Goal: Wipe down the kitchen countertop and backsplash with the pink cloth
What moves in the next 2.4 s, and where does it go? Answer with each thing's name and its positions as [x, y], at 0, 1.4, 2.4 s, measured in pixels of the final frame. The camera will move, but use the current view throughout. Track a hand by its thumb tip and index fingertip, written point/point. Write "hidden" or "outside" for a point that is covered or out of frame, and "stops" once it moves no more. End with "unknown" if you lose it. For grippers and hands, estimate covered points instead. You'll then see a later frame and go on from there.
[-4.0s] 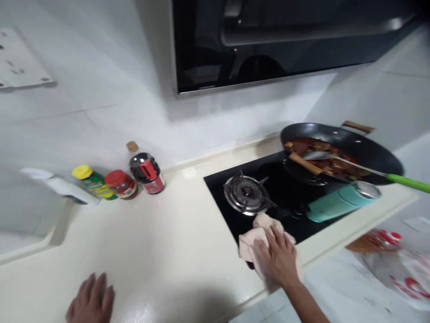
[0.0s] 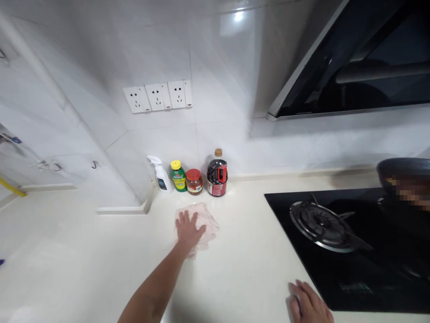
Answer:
pink cloth: [197, 227] [246, 243] [262, 249]
left hand: [203, 226]/[196, 214] [261, 248]/[250, 227] [218, 268]/[222, 256]
right hand: [292, 298]/[290, 286] [295, 293]/[288, 281] [252, 236]/[251, 228]

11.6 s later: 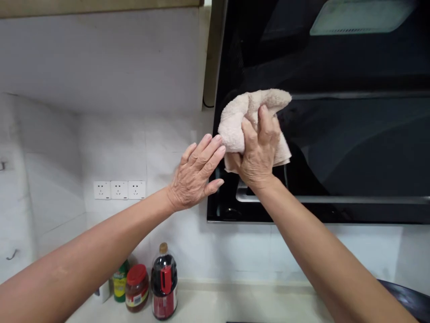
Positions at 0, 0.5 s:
pink cloth: [254, 127] [233, 212]
left hand: [223, 185]/[226, 148] [226, 194]/[242, 181]
right hand: [229, 149]/[242, 124] [227, 221]/[218, 209]

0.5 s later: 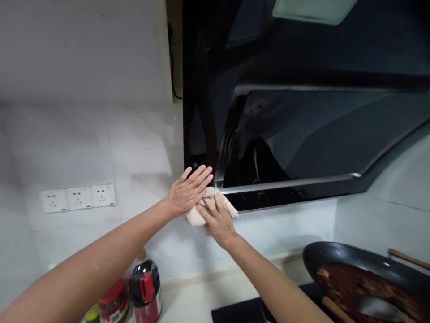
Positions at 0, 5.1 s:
left hand: [203, 190]/[216, 176] [208, 197]/[214, 177]

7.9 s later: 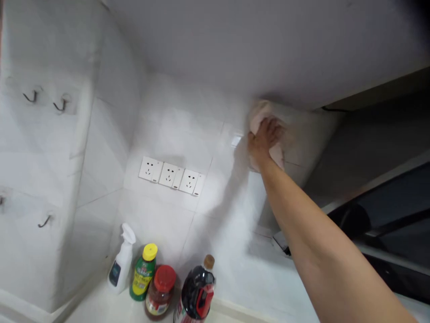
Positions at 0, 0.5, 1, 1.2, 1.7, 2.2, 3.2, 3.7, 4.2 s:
pink cloth: [265, 135] [255, 150] [226, 223] [229, 213] [276, 182] [248, 266] [264, 251] [339, 305] [293, 287]
right hand: [250, 134]/[262, 124] [238, 152]/[241, 139] [217, 234]/[208, 223] [223, 221]/[214, 210] [275, 175]/[290, 172] [243, 269]/[240, 257] [261, 253]/[264, 246] [345, 297]/[357, 308] [287, 282]/[305, 284]

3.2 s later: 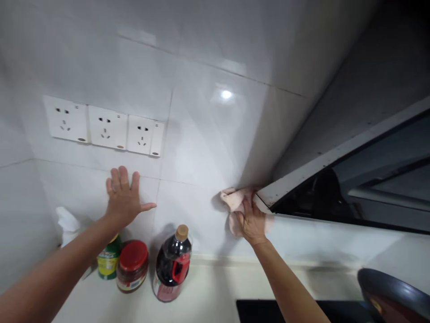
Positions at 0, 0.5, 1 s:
pink cloth: [242, 207] [302, 237] [267, 232]
right hand: [238, 210]/[242, 202] [310, 231]/[315, 236] [261, 230]/[277, 228]

